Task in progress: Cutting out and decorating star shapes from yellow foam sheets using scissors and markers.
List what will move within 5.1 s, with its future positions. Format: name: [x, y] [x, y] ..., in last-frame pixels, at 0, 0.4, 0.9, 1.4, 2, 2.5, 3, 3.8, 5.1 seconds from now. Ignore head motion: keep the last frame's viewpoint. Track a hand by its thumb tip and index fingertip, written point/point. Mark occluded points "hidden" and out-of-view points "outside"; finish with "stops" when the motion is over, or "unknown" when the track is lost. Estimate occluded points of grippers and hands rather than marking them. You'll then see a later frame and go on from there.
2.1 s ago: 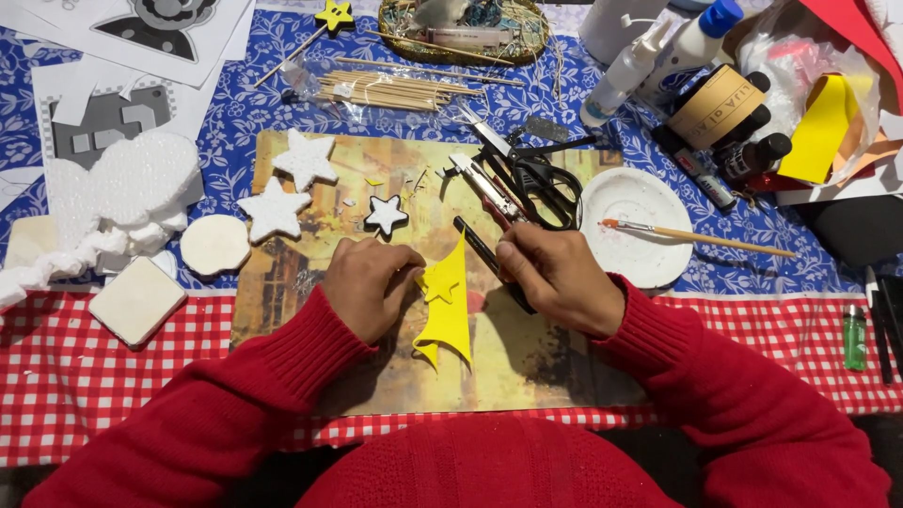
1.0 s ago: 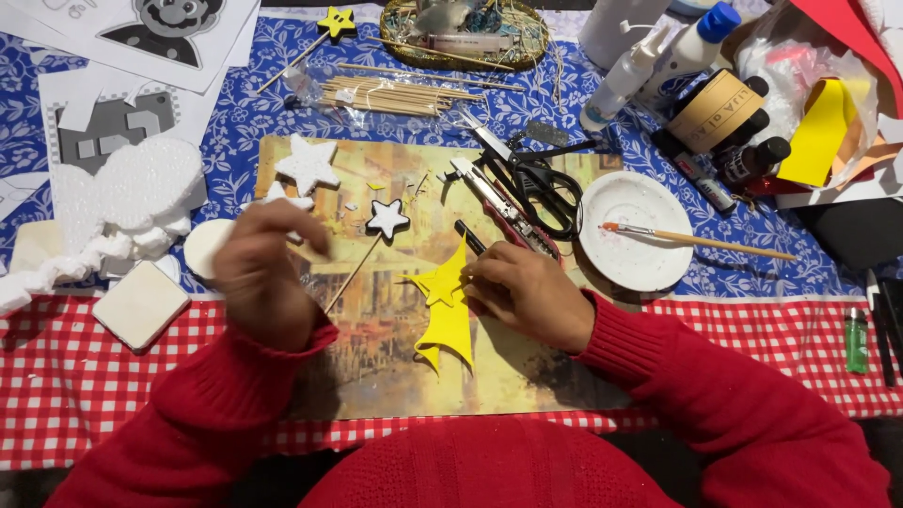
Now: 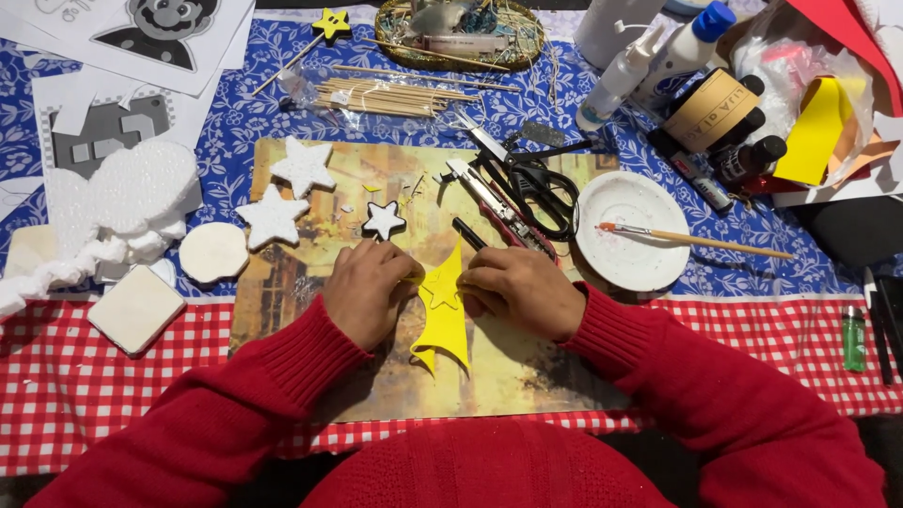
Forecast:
black-handled scissors: [518, 169] [518, 169] [518, 169] [518, 169] [518, 169] [518, 169] [518, 169] [518, 169] [511, 136]
thin black foam strip: [552, 151] [552, 151] [552, 151] [552, 151] [552, 151] [552, 151] [552, 151] [552, 151] [525, 207]
left hand: [412, 287]/[416, 279] [413, 274]/[411, 271] [450, 345]/[441, 300] [450, 345]/[439, 293] [453, 349]/[447, 296] [456, 348]/[446, 294] [459, 348]/[449, 295] [457, 349]/[448, 295] [453, 351]/[445, 296]
right hand: [470, 301]/[465, 284] [470, 299]/[466, 287] [470, 299]/[462, 287] [558, 198]/[547, 181] [587, 220]/[572, 205] [626, 158]/[624, 149] [739, 171]/[731, 157] [684, 199]/[689, 193] [510, 127]/[512, 122]

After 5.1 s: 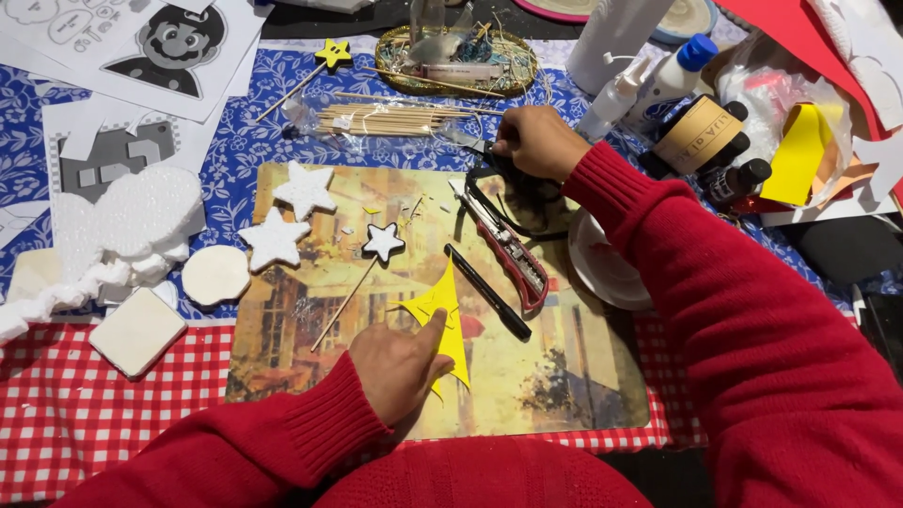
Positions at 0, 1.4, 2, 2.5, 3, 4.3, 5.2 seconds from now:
black and white pen: [877, 340] [877, 340] [877, 340] [877, 340] [873, 319] hidden [476, 286]
right hand: [504, 149]/[506, 145] [766, 305]/[786, 306] [678, 312]/[674, 279] [830, 335]/[848, 336] [852, 335]/[856, 331] unknown

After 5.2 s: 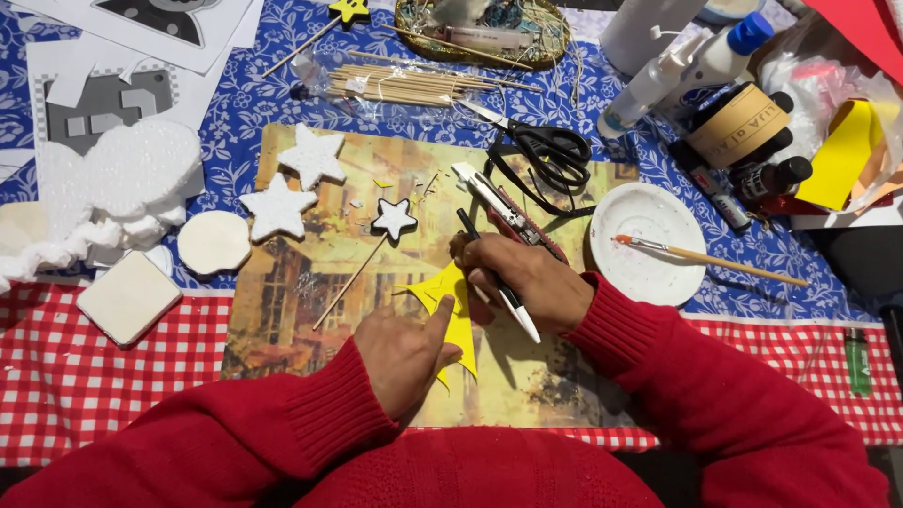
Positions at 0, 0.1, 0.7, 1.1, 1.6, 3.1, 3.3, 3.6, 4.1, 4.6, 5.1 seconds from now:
black and white pen: [499, 278] [500, 276] [514, 296] [515, 300] [547, 301] hidden hidden hidden hidden hidden hidden
black pencil: hidden hidden hidden hidden hidden hidden hidden [528, 288] [495, 247] [482, 251] [478, 251]
right hand: [475, 277]/[469, 265] [479, 277]/[470, 265] [483, 297]/[485, 289] [488, 301]/[498, 296] [497, 294]/[510, 294] unknown

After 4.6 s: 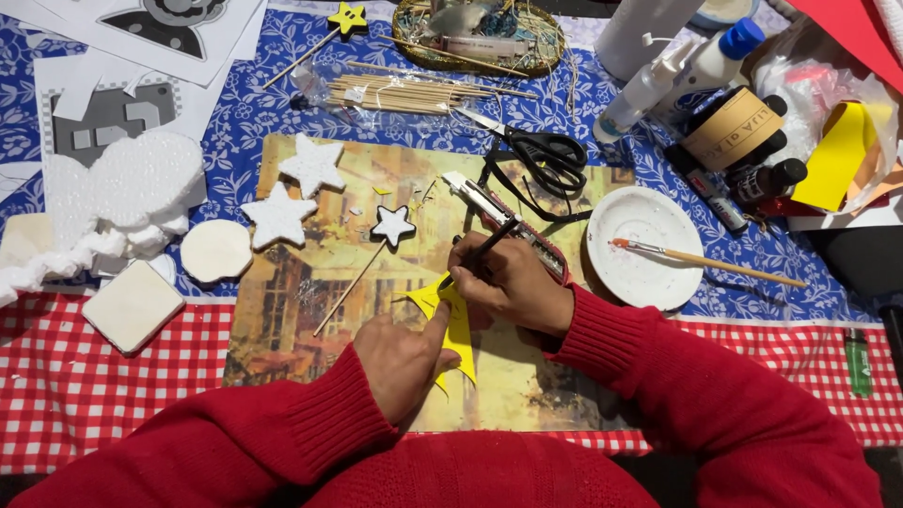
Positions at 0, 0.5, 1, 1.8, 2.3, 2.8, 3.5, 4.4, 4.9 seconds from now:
black pencil: [478, 253] [474, 253] [473, 254] [451, 239] [450, 241] [449, 243] [465, 235] [468, 242] [470, 244]
right hand: [457, 275]/[456, 267] [452, 274]/[452, 265] [451, 278]/[450, 269] [436, 272]/[439, 265] [435, 270]/[439, 264] [433, 274]/[437, 268] [443, 259]/[446, 255] [446, 266]/[453, 264] [451, 269]/[456, 268]

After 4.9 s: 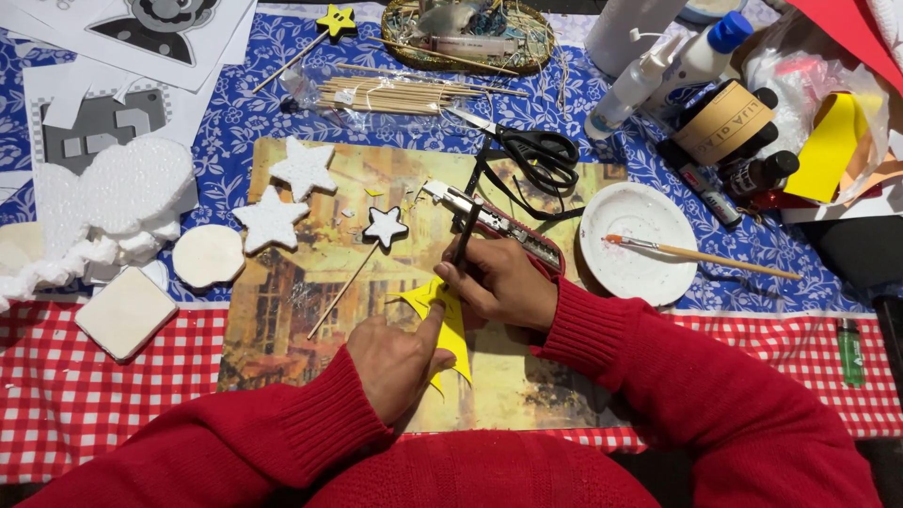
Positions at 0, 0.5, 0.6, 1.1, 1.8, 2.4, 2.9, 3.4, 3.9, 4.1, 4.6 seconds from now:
black pencil: [461, 246] [468, 250] [469, 250] [475, 250] [475, 259] [480, 252] [480, 250] [500, 278] stops
right hand: [442, 271]/[448, 270] [451, 272]/[461, 276] [453, 272]/[465, 277] [455, 278]/[465, 281] [451, 287]/[462, 289] [458, 276]/[469, 280] [459, 271]/[469, 275] [473, 293]/[470, 294] [467, 299]/[467, 297] stops

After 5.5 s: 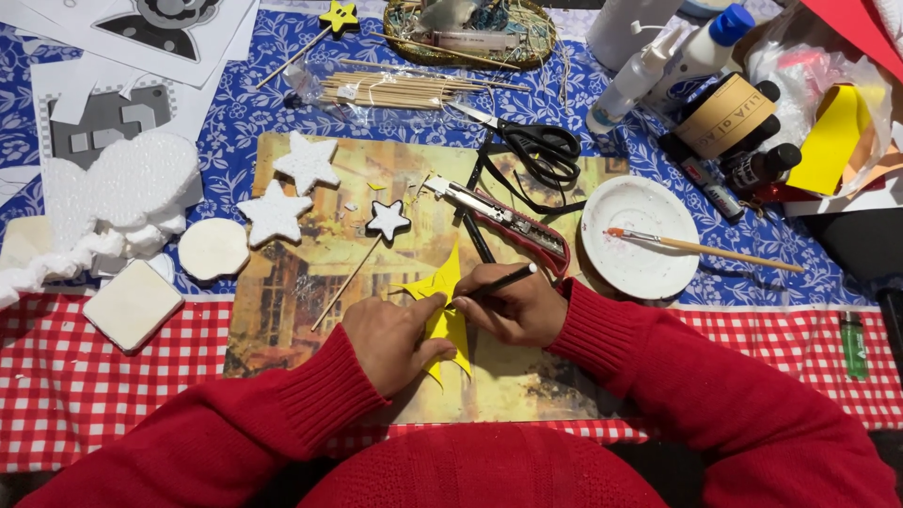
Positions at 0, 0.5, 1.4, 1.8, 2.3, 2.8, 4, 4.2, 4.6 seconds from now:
black pencil: [491, 288] [488, 290] [500, 276] [486, 284] [475, 294] [477, 296] [476, 255] [460, 259] [451, 267]
left hand: [452, 351]/[440, 300] [452, 352]/[438, 301] [453, 350]/[439, 299] [452, 354]/[443, 304] [448, 352]/[437, 305] [447, 350]/[439, 304] [453, 359]/[432, 313] [447, 364]/[425, 342] [442, 368]/[423, 344]
right hand: [462, 303]/[460, 296] [457, 306]/[457, 298] [470, 298]/[469, 295] [455, 303]/[454, 297] [445, 313]/[441, 302] [443, 315]/[438, 306] [454, 273]/[453, 271] [437, 287]/[437, 277] [431, 293]/[432, 285]

